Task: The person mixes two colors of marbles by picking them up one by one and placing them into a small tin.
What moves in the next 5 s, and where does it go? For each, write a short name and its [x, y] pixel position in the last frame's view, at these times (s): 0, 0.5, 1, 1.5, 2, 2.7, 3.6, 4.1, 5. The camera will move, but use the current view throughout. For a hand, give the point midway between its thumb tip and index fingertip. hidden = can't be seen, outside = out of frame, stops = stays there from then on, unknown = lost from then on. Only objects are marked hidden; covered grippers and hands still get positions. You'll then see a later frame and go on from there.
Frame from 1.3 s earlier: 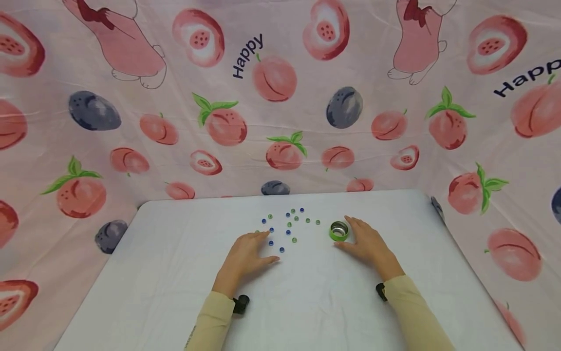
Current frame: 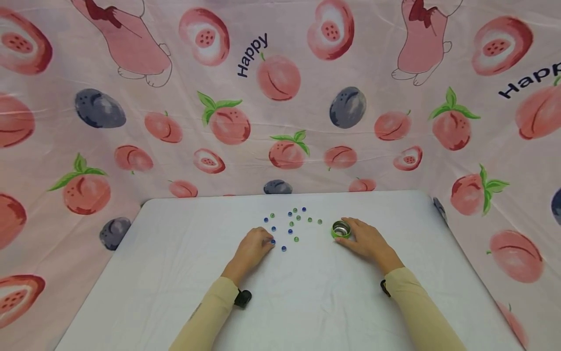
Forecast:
blue glass marble: [273, 242] [273, 241] [272, 241] [273, 236] [281, 230] [291, 224] [316, 221] [327, 223] [336, 226]
left hand: [264, 242] [266, 241] [265, 241] [265, 237] [273, 230] [284, 225] [308, 222] [319, 223] [327, 227]

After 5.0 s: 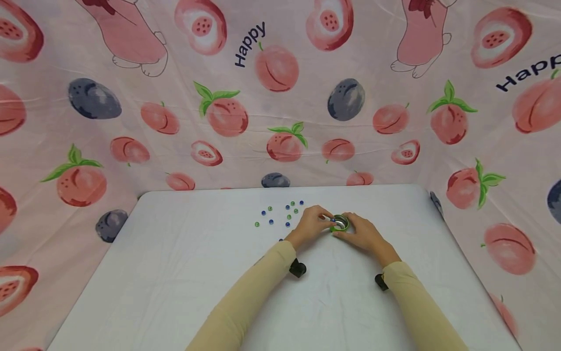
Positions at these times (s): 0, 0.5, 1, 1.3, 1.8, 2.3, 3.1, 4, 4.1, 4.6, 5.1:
blue glass marble: [281, 240] [281, 240] [281, 240] [281, 240] [281, 240] [281, 240] [281, 240] [281, 240] [282, 240] [281, 238] [287, 230]
left hand: [324, 221] [324, 221] [324, 220] [321, 220] [308, 220] [291, 221] [279, 229] [274, 239] [275, 239] [274, 239] [279, 231]

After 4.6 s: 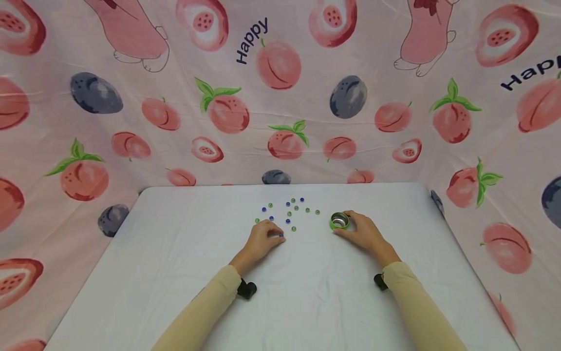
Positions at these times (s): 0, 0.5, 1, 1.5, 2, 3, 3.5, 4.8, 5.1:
blue glass marble: [281, 235] [287, 227] [296, 223] [306, 220] [320, 218] [334, 218] [335, 218] hidden hidden
left hand: [275, 236] [279, 228] [288, 224] [299, 221] [312, 219] [326, 220] [326, 220] [320, 220] [312, 219]

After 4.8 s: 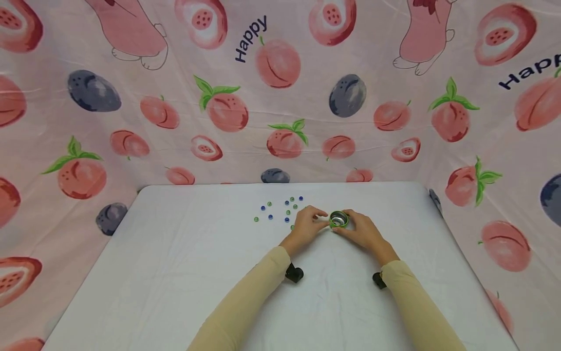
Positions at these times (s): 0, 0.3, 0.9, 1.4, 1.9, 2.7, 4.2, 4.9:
green glass marble: [292, 227] [292, 227] [292, 227] [292, 227] [292, 227] [292, 227] [317, 217] [329, 221]
left hand: [319, 219] [311, 218] [295, 219] [287, 224] [285, 227] [285, 226] [309, 218] [320, 221]

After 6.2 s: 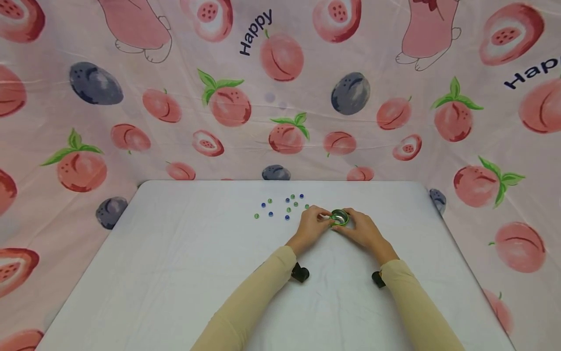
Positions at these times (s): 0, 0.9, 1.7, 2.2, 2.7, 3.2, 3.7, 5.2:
blue glass marble: [288, 217] [288, 217] [288, 217] [288, 217] [287, 217] [288, 217] [291, 215] [328, 212]
left hand: [323, 218] [305, 216] [288, 213] [282, 215] [280, 216] [281, 216] [284, 214] [320, 212]

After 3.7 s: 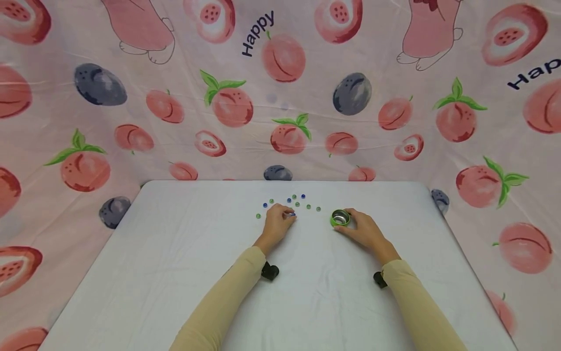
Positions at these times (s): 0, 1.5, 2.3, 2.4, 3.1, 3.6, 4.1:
blue glass marble: [293, 214] [329, 212] [338, 216] stops
left hand: [286, 214] [322, 212] [329, 217] [329, 217] [328, 218] [323, 216] [310, 214]

